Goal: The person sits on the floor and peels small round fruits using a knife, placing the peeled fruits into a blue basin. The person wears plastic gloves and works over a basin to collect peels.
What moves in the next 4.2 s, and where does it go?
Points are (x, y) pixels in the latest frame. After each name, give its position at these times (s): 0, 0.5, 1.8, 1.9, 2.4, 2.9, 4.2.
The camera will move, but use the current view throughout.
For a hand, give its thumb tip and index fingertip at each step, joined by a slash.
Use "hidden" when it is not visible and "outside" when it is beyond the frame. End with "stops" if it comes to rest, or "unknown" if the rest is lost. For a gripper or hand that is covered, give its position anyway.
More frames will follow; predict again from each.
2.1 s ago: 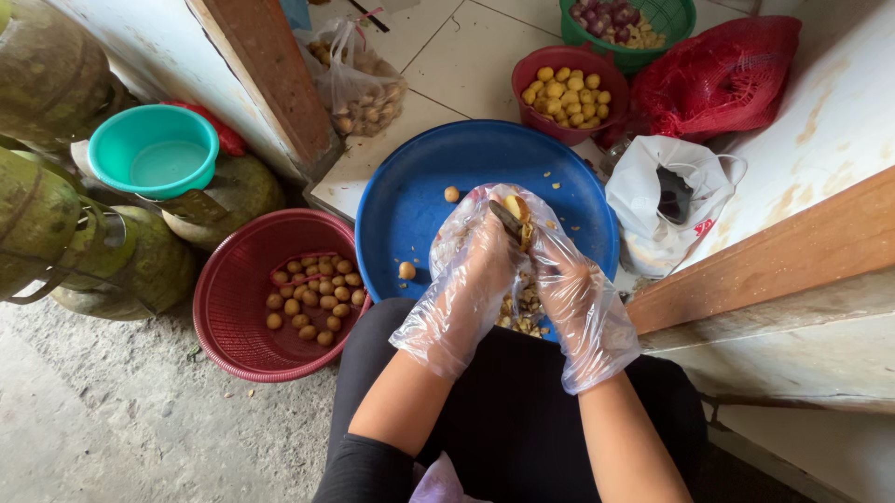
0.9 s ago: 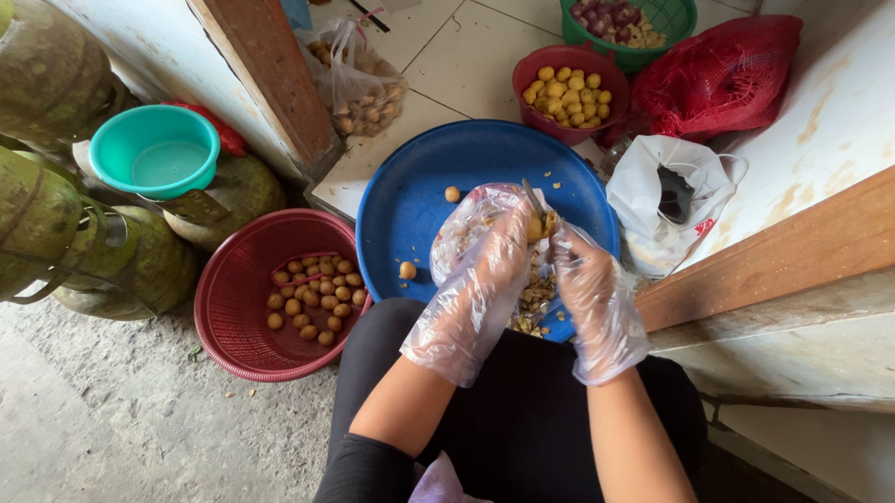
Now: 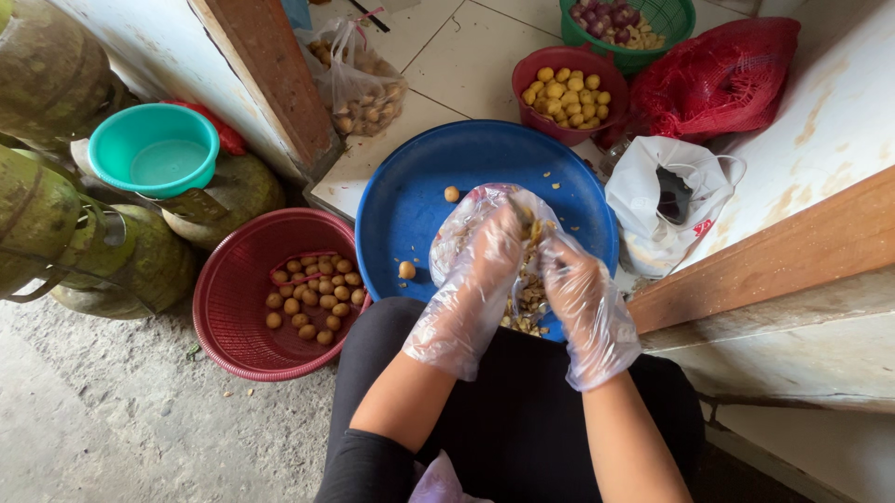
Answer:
small knife: (531, 231) (557, 216) (529, 225) (530, 226) (574, 217) (544, 232) (524, 225)
small yellow partly peeled round fruit: (522, 219) (539, 230) (524, 220) (525, 220) (527, 219) (518, 213) (527, 213)
left hand: (522, 204)/(541, 224) (541, 216)/(553, 238) (510, 199)/(535, 215) (509, 204)/(532, 212) (512, 185)/(547, 213) (500, 197)/(519, 200) (501, 191)/(515, 195)
right hand: (541, 253)/(534, 235) (558, 230)/(550, 244) (546, 247)/(544, 232) (544, 246)/(543, 231) (580, 232)/(558, 234) (542, 237)/(531, 253) (543, 252)/(545, 228)

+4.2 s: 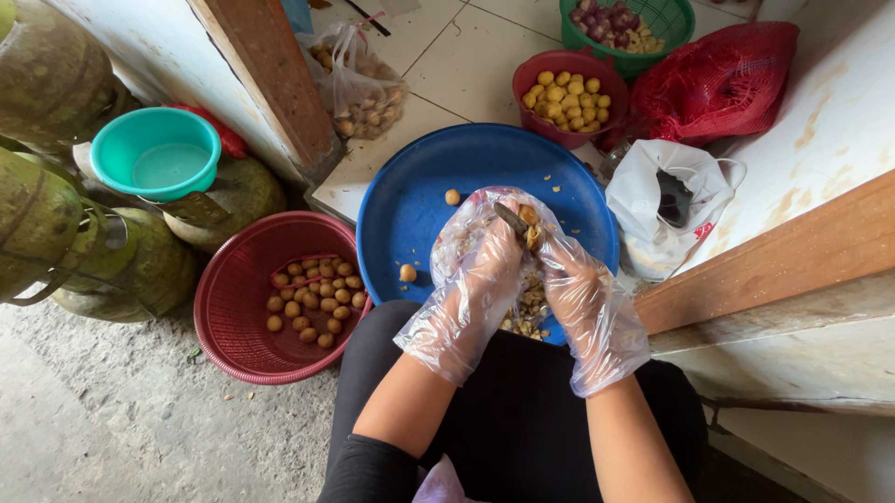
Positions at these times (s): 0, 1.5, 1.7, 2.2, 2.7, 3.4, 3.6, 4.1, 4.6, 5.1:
small knife: (522, 228) (543, 233) (527, 232) (522, 227) (530, 227) (548, 220) (547, 225) (526, 227) (551, 222) (564, 220)
small yellow partly peeled round fruit: (524, 217) (525, 227) (527, 222) (528, 220) (526, 225) (534, 226) (528, 222) (527, 220) (539, 234) (550, 226)
left hand: (499, 195)/(512, 199) (507, 208)/(529, 218) (498, 200)/(522, 207) (510, 218)/(534, 222) (506, 204)/(532, 207) (515, 202)/(545, 220) (519, 198)/(541, 212) (513, 200)/(541, 208) (526, 207)/(556, 218) (542, 220)/(566, 229)
right hand: (542, 254)/(542, 231) (545, 247)/(533, 243) (539, 255)/(533, 240) (541, 257)/(538, 235) (539, 248)/(531, 247) (555, 237)/(547, 229) (551, 240)/(543, 233) (538, 249)/(539, 237) (555, 237)/(544, 232) (568, 229)/(558, 218)

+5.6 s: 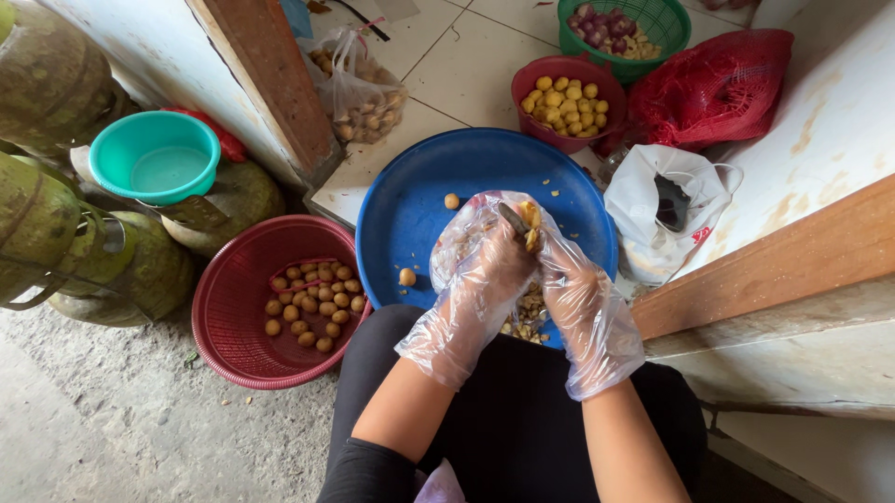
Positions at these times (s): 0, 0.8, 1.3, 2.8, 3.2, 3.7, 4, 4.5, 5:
small knife: (522, 229) (524, 230) (537, 222) (515, 233) (525, 228) (549, 223) (554, 227) (541, 228) (523, 235)
small yellow partly peeled round fruit: (524, 215) (525, 220) (532, 230) (517, 220) (521, 228) (537, 235) (524, 216) (529, 225) (520, 221)
left hand: (531, 238)/(529, 228) (514, 220)/(530, 221) (529, 220)/(548, 230) (491, 204)/(505, 207) (499, 208)/(521, 213) (527, 216)/(545, 227) (503, 205)/(530, 213) (511, 207)/(543, 217) (515, 212)/(527, 207)
right hand: (538, 254)/(538, 226) (540, 251)/(539, 226) (546, 243)/(544, 226) (532, 254)/(532, 233) (540, 245)/(537, 232) (555, 239)/(541, 253) (561, 237)/(543, 240) (547, 245)/(537, 241) (535, 252)/(536, 232)

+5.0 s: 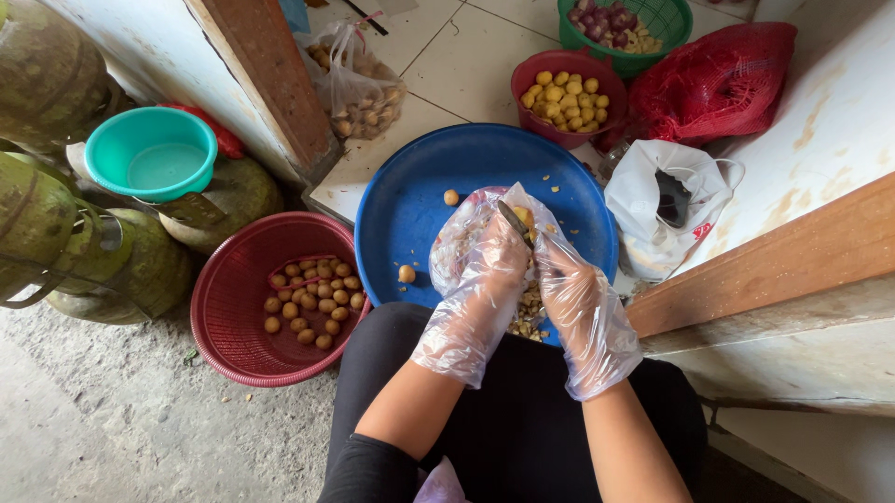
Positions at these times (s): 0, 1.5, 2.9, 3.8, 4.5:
small knife: (523, 232) (548, 224) (554, 217) (522, 227) (535, 224)
small yellow partly peeled round fruit: (520, 218) (537, 237) (534, 228) (522, 215) (529, 226)
left hand: (516, 209)/(527, 204) (530, 212)/(549, 224) (512, 191)/(549, 207) (506, 204)/(508, 196) (522, 211)/(545, 218)
right hand: (535, 250)/(537, 230) (550, 241)/(533, 237) (557, 229)/(544, 244) (539, 253)/(539, 227) (542, 241)/(539, 229)

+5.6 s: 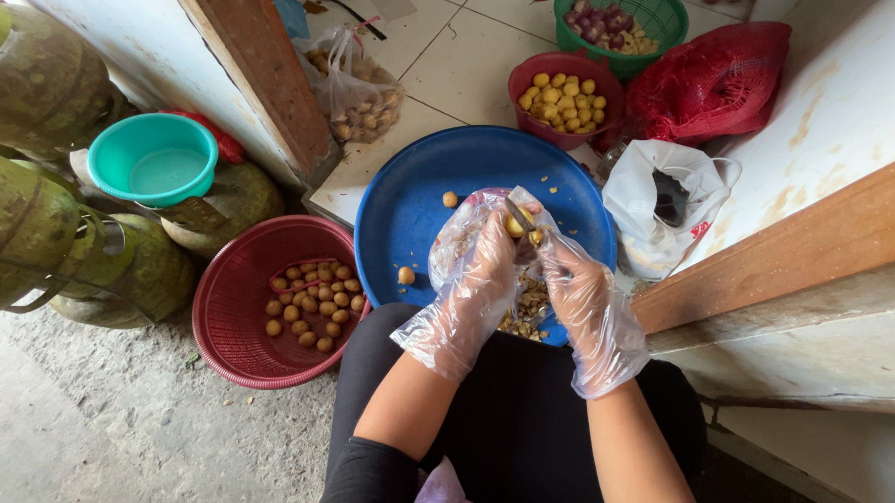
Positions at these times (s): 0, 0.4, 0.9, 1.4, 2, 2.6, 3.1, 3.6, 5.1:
small knife: (529, 228) (520, 229) (518, 231) (525, 230) (536, 226) (596, 223) (596, 221) (526, 267) hidden
small brown unpeeled round fruit: (406, 275) (406, 275) (406, 275) (406, 275) (406, 275) (406, 275) hidden hidden (427, 221)
left hand: (518, 204)/(536, 211) (504, 203)/(525, 211) (493, 214)/(506, 211) (514, 218)/(523, 215) (515, 219)/(522, 228) (523, 202)/(538, 233) (497, 115)/(515, 138) (429, 197)/(428, 205) (423, 198)/(428, 214)
right hand: (542, 250)/(539, 234) (540, 258)/(539, 236) (533, 252)/(535, 228) (544, 253)/(542, 225) (543, 243)/(539, 238) (600, 238)/(584, 228) (606, 222)/(583, 219) (539, 266)/(536, 302) (505, 262)/(508, 269)

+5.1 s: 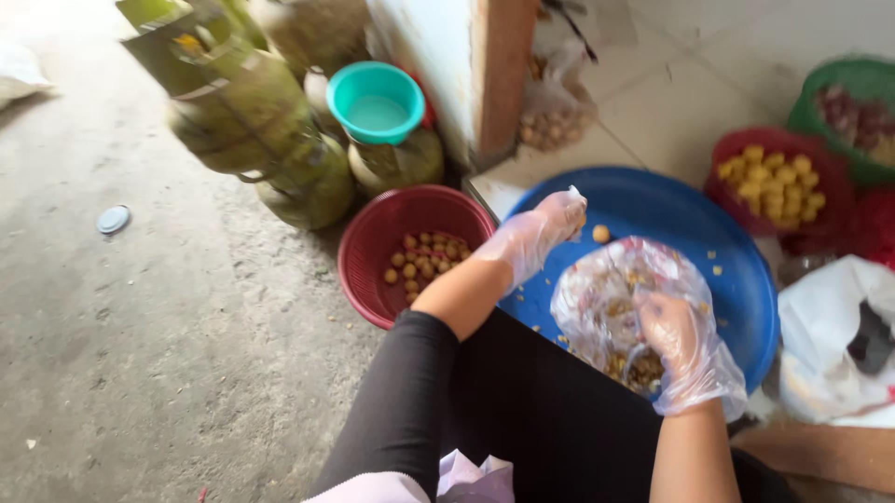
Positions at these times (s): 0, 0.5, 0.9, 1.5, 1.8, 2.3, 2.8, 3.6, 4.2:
small knife: hidden (624, 276) (642, 270) (645, 273) (671, 270) (652, 267) (644, 269) (682, 262) (726, 295)
small brown unpeeled round fruit: (576, 222) (583, 243) (594, 251) (613, 284) (634, 282) hidden hidden hidden (654, 252)
left hand: (579, 199)/(576, 216) (578, 208)/(590, 231) (584, 217)/(605, 223) (622, 241)/(638, 250) (651, 259)/(663, 265) (653, 257)/(656, 252) (626, 229)/(636, 224) (684, 226)/(685, 228) (638, 218)/(664, 238)
right hand: (637, 296)/(635, 304) (632, 278)/(627, 297) (651, 272)/(641, 245) (659, 276)/(641, 258) (682, 271)/(661, 268) (663, 269)/(647, 275) (663, 279)/(643, 265) (699, 274)/(670, 262) (728, 285)/(706, 300)

